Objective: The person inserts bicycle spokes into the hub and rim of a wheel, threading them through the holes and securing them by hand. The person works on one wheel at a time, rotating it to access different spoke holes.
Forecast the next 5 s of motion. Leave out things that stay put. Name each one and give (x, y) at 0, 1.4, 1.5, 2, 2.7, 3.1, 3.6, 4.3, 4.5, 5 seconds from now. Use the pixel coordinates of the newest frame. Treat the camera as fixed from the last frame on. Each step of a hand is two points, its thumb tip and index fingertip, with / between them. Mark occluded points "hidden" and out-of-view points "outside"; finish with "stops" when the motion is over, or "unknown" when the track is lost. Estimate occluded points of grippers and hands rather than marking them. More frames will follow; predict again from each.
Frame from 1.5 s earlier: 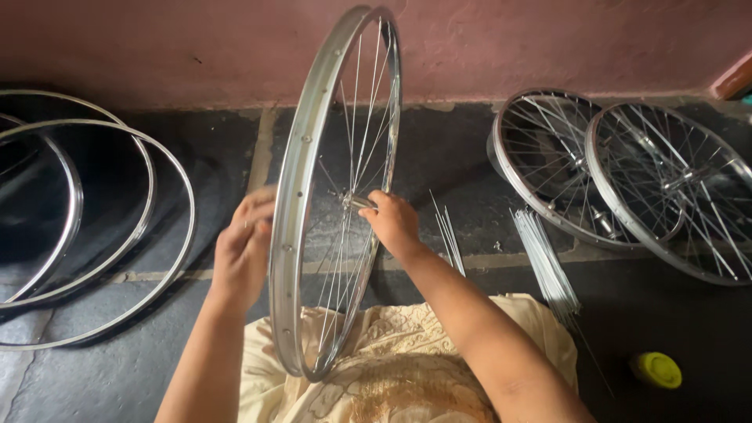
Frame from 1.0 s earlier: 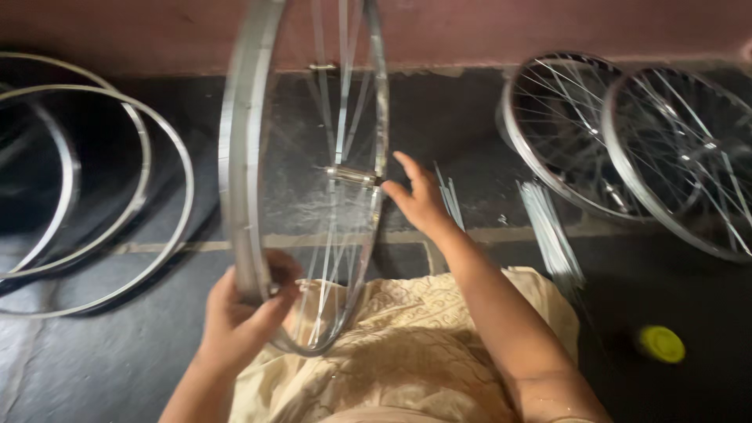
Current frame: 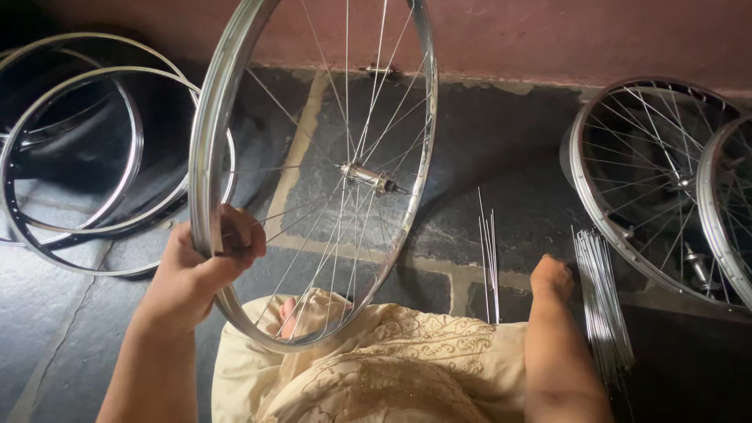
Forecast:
partly laced bicycle wheel: (331, 168) (435, 178) (440, 180) (431, 186) (430, 187) (431, 184) stops
small metal spoke nipple: hidden hidden hidden (562, 359) (504, 315) (499, 315) hidden hidden hidden hidden
left hand: (243, 266)/(242, 247) (479, 282)/(481, 274) (481, 292)/(486, 281) (474, 297)/(488, 295) (483, 299)/(491, 296) (485, 293)/(496, 294) (486, 294)/(499, 301) (482, 300)/(502, 295) (492, 297)/(505, 304) (483, 297)/(493, 303)
right hand: (549, 251)/(550, 261) (455, 390)/(457, 376) (452, 395)/(454, 382) (563, 361)/(568, 350) (502, 314)/(507, 310) (484, 320)/(486, 312) (499, 334)/(495, 308) (505, 342)/(500, 311) (506, 347)/(504, 321) (495, 359)/(512, 327)

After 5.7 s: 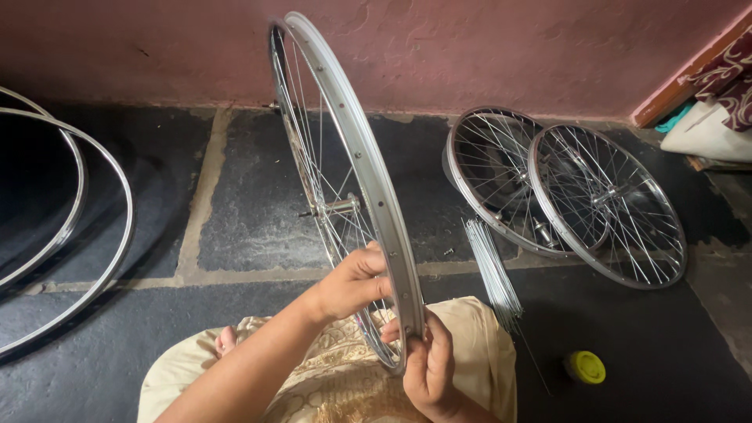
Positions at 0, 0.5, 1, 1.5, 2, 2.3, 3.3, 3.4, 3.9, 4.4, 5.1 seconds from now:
partly laced bicycle wheel: (344, 201) (344, 201) (346, 192) (294, 185) (302, 182) (287, 190) (262, 182) (260, 181) (265, 182) (272, 181) (288, 186)
thin steel spoke: hidden hidden hidden hidden hidden hidden (406, 224) (389, 228) (356, 233) (361, 232) (315, 195)
left hand: (398, 289)/(408, 296) (397, 293)/(407, 279) (375, 251)/(395, 249) (269, 254)/(225, 195) (252, 269)/(214, 219) (225, 312)/(185, 268) (151, 295)/(116, 225) (148, 295)/(113, 221) (152, 299)/(123, 228) (158, 295)/(133, 225) (186, 304)/(170, 242)
right hand: (417, 340)/(420, 308) (420, 338)/(419, 308) (397, 322)/(404, 283) (253, 367)/(244, 314) (319, 306)/(302, 306) (410, 290)/(418, 284) (424, 263)/(427, 257) (425, 275)/(424, 266) (409, 271)/(398, 257) (414, 271)/(405, 258) (369, 237)/(359, 225)

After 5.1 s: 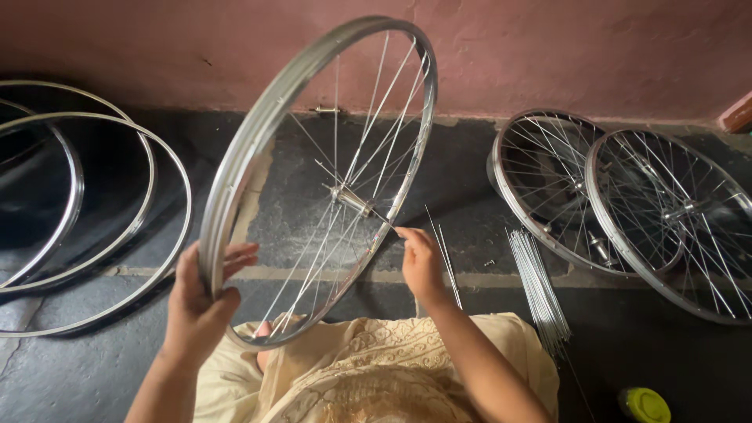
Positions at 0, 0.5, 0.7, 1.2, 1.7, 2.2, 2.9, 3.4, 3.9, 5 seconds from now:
partly laced bicycle wheel: (329, 188) (335, 190) (339, 197) (336, 207) (328, 206) (337, 204) (330, 200) (328, 204) (315, 196) (322, 186)
thin steel spoke: (356, 196) (324, 186) (332, 191) (322, 201) (274, 167) (319, 141) hidden hidden hidden hidden
left hand: (231, 295)/(220, 236) (256, 314)/(237, 254) (218, 253)/(254, 229) (319, 190)/(315, 178) (251, 149)/(240, 142) (337, 120)/(303, 115) (289, 212)/(298, 208) (259, 357)/(254, 284) (271, 363)/(275, 357) (251, 236)/(273, 204)
right hand: (408, 241)/(398, 228) (361, 214)/(373, 195) (369, 217)/(378, 196) (365, 222)/(375, 201) (357, 224)/(367, 203) (360, 223)/(371, 202) (359, 220)/(361, 201) (358, 234)/(347, 229) (350, 244)/(339, 227) (489, 258)/(493, 269)

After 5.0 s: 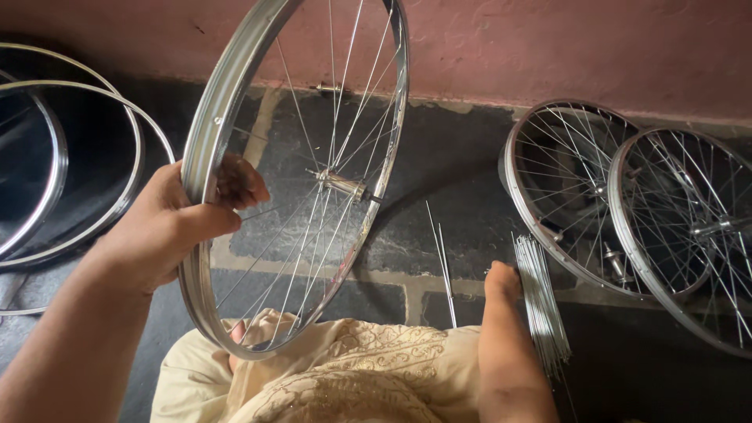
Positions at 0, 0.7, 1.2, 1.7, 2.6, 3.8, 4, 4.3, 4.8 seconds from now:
partly laced bicycle wheel: (313, 174) (373, 181) (385, 198) (390, 200) (374, 205) stops
small metal spoke nipple: (486, 271) (398, 307) hidden hidden hidden (427, 294) (430, 295) hidden hidden
left hand: (231, 226)/(258, 191) (417, 231)/(410, 213) (399, 279)/(434, 278) (425, 275)/(428, 283) (422, 273)/(432, 273) (423, 279)/(433, 278) (421, 283)/(435, 274) (422, 281)/(436, 283) (423, 280)/(439, 281)
right hand: (496, 253)/(499, 264) (429, 351)/(422, 358) (406, 381)/(406, 374) (419, 390)/(415, 384) (432, 297)/(432, 289) (428, 305)/(427, 297) (428, 313)/(426, 299) (429, 315)/(423, 300) (441, 340)/(447, 315)

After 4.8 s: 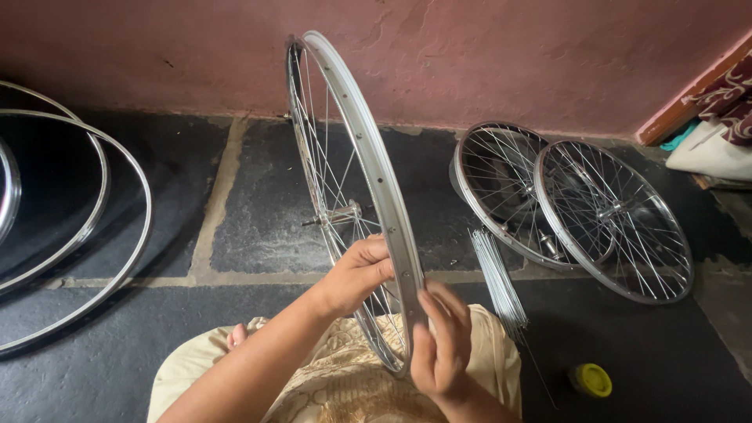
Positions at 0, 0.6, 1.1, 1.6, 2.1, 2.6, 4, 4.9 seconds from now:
partly laced bicycle wheel: (353, 209) (350, 208) (352, 208) (352, 209) (350, 209) (346, 189) (285, 198) (264, 193)
thin steel spoke: hidden hidden hidden hidden hidden hidden (416, 248) (352, 216)
left hand: (401, 267)/(414, 268) (391, 273)/(404, 267) (399, 269)/(411, 275) (393, 263)/(397, 257) (382, 232)/(387, 225) (346, 210)/(348, 177) (214, 324)/(164, 272) (162, 291)/(132, 205)
right hand: (421, 320)/(424, 292) (390, 345)/(427, 316) (390, 345)/(426, 317) (389, 346)/(425, 313) (388, 345)/(424, 316) (345, 333)/(384, 276) (414, 283)/(424, 280) (389, 253)/(383, 243)

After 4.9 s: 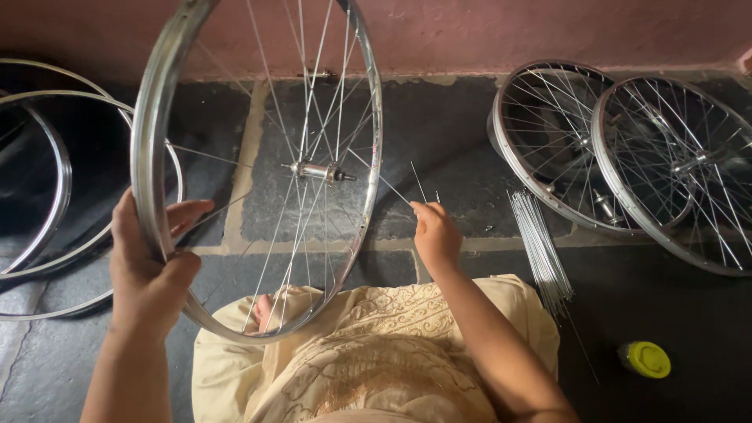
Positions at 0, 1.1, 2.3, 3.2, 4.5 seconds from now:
partly laced bicycle wheel: (280, 159) (288, 159) (311, 159) (335, 174) (320, 174)
thin steel spoke: (381, 177) (386, 199) (341, 163) (327, 170) (304, 126)
left hand: (189, 260)/(148, 178) (202, 260)/(164, 178) (230, 270)/(201, 196) (290, 172)/(299, 163) (303, 47)/(291, 57)
right hand: (421, 215)/(414, 205) (436, 233)/(424, 220) (397, 196)/(385, 188) (364, 187)/(370, 168) (353, 189)/(358, 171)

